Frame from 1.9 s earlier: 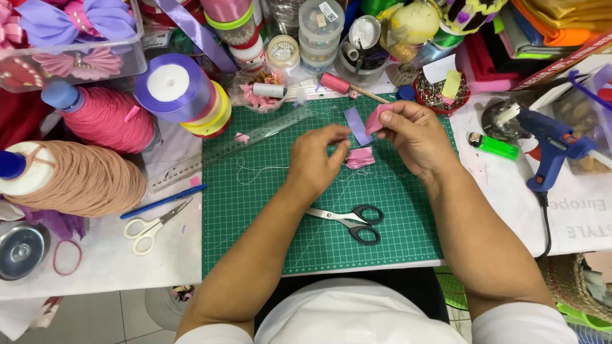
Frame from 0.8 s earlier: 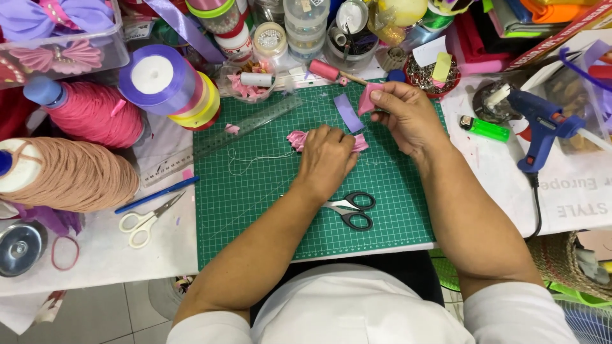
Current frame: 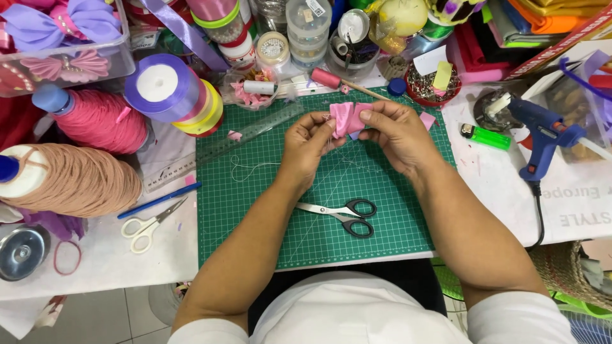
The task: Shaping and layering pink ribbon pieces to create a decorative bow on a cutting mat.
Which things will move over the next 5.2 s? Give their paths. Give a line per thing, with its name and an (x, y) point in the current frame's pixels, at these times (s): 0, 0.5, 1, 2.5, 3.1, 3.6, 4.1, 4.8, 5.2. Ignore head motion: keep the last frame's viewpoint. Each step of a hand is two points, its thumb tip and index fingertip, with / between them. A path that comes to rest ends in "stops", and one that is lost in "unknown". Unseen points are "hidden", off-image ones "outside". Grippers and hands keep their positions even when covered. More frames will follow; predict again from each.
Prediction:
folded pink ribbon piece: (360, 117) (358, 120) (351, 123) (347, 126) (347, 125) (345, 127) (345, 129) (345, 137) (345, 138)
left hand: (334, 121)/(335, 117) (339, 121)/(340, 122) (345, 126)/(345, 127) (347, 132)/(347, 119) (350, 131)/(339, 113) (346, 133)/(334, 109) (347, 133)/(334, 105) (341, 135)/(332, 105) (341, 136)/(331, 104)
right hand: (357, 114)/(359, 112) (355, 116)/(357, 115) (353, 119)/(356, 117) (347, 123)/(349, 120) (348, 122)/(351, 121) (347, 123)/(349, 119) (346, 124)/(348, 122) (347, 131)/(347, 129) (341, 131)/(342, 125)

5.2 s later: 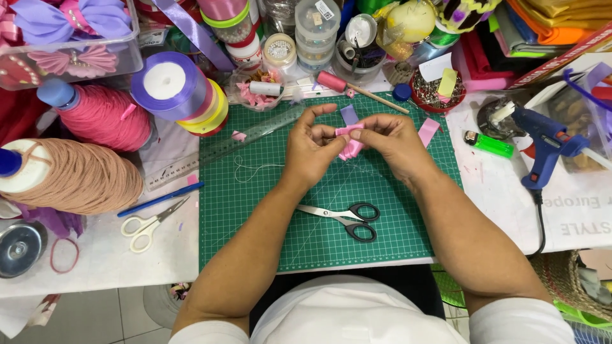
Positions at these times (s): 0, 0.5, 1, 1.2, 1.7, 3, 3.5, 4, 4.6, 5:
folded pink ribbon piece: (350, 141) (351, 142) (353, 151) (354, 152) (351, 136) (355, 157) (342, 121) stops
left hand: (346, 140)/(337, 108) (346, 140)/(336, 108) (346, 142)/(342, 111) (344, 146)/(343, 112) (343, 134)/(326, 99) (346, 159)/(348, 119) (333, 127)/(309, 93) (333, 125)/(303, 96) stops
right hand: (347, 134)/(348, 129) (348, 131)/(348, 128) (347, 138)/(346, 135) (350, 142)/(349, 139) (347, 139)/(349, 135) (358, 161)/(355, 162) (359, 133)/(360, 116) (340, 140)/(347, 135) (342, 143)/(349, 139) (344, 143)/(347, 137)

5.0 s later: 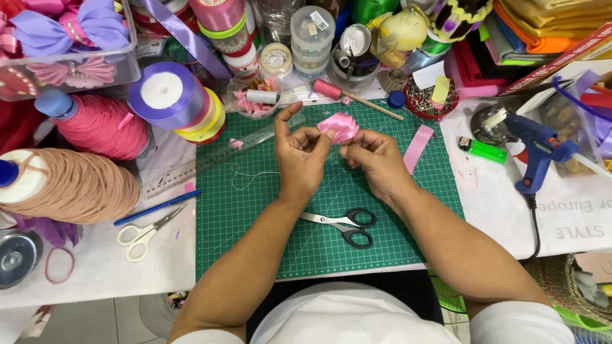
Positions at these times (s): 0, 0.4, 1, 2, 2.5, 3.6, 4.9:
left hand: (330, 134)/(299, 106) (329, 133)/(298, 106) (329, 134)/(298, 107) (328, 135)/(307, 111) (332, 136)/(311, 109) (335, 136)/(304, 100) (335, 137)/(303, 104)
right hand: (339, 151)/(343, 145) (339, 152)/(341, 143) (339, 151)/(340, 141) (338, 153)/(338, 142) (338, 152)/(338, 142) (342, 153)/(342, 143) (341, 153)/(337, 129)

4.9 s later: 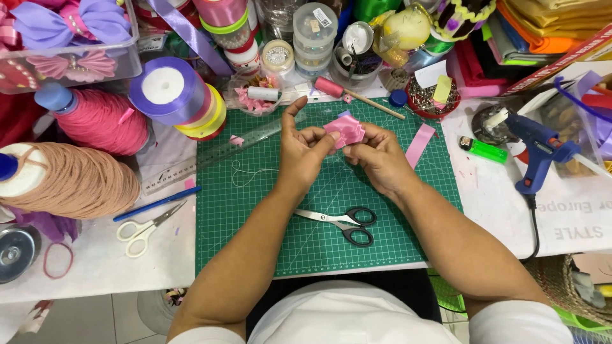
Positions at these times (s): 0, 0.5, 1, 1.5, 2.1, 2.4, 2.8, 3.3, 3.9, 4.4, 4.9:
folded pink ribbon piece: (345, 131) (345, 131) (344, 131) (345, 131) (343, 130) (347, 129) (349, 129) (346, 130) (309, 119) (349, 180) (345, 175)
pink ribbon strip: (419, 145) (419, 145) (419, 145) (419, 145) (419, 145) (419, 145) (419, 145) (419, 145) (419, 145) (411, 158) (411, 158)
left hand: (337, 135)/(305, 101) (338, 136)/(307, 101) (337, 135)/(304, 100) (337, 135)/(302, 98) (336, 135)/(305, 105) (341, 132)/(337, 125) (340, 133)/(337, 123) (339, 136)/(324, 110) (304, 120)/(287, 85) (341, 178)/(359, 146) (322, 124)/(320, 103)
right hand: (342, 151)/(339, 127) (342, 151)/(339, 129) (343, 151)/(339, 127) (345, 152)/(340, 128) (342, 152)/(339, 130) (341, 151)/(339, 129) (340, 149)/(339, 129) (340, 150)/(341, 132) (392, 105)/(392, 95) (405, 150)/(414, 133) (409, 157)/(418, 142)

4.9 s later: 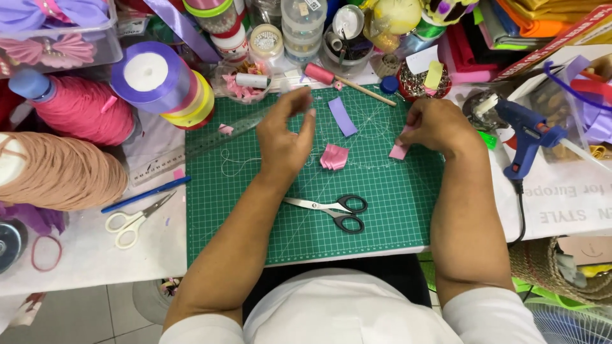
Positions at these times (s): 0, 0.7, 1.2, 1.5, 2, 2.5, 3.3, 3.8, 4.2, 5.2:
pink ribbon strip: (402, 144) (407, 145) (376, 122) (361, 135) (361, 128) (330, 115) (354, 130) (359, 123) (341, 133) (336, 133)
left hand: (313, 111)/(310, 90) (281, 103)/(242, 73) (321, 113)/(328, 97) (345, 139)/(349, 118) (327, 130)/(336, 113) (336, 121)/(339, 110) (349, 142)/(330, 91) (334, 125)/(335, 111) (339, 134)/(320, 110) (339, 129)/(311, 95)
right hand: (401, 145)/(409, 129) (402, 145)/(418, 125) (375, 118)/(382, 93) (355, 130)/(358, 104) (357, 112)/(359, 93) (336, 133)/(340, 101) (348, 123)/(352, 113) (356, 118)/(361, 110) (345, 128)/(349, 120) (339, 124)/(345, 119)

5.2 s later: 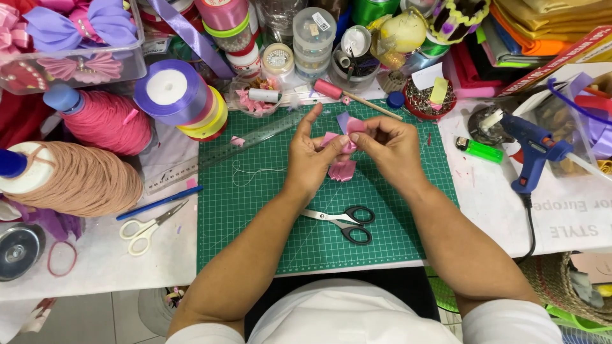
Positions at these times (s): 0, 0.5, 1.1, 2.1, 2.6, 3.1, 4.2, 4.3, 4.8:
pink ribbon strip: (346, 139) (347, 135) (351, 134) (347, 132) (348, 131) (352, 136) (340, 127) stops
left hand: (346, 139)/(319, 107) (352, 147)/(316, 102) (350, 151)/(314, 104) (354, 148)/(309, 102) (345, 147)/(307, 101) (350, 151)/(355, 134) (347, 136)/(336, 138) (344, 135)/(334, 139) (342, 135)/(331, 137)
right hand: (347, 135)/(352, 130) (350, 134)/(356, 129) (349, 137)/(359, 131) (347, 134)/(355, 130) (344, 140)/(351, 137) (355, 145)/(357, 142) (347, 140)/(347, 136) stops

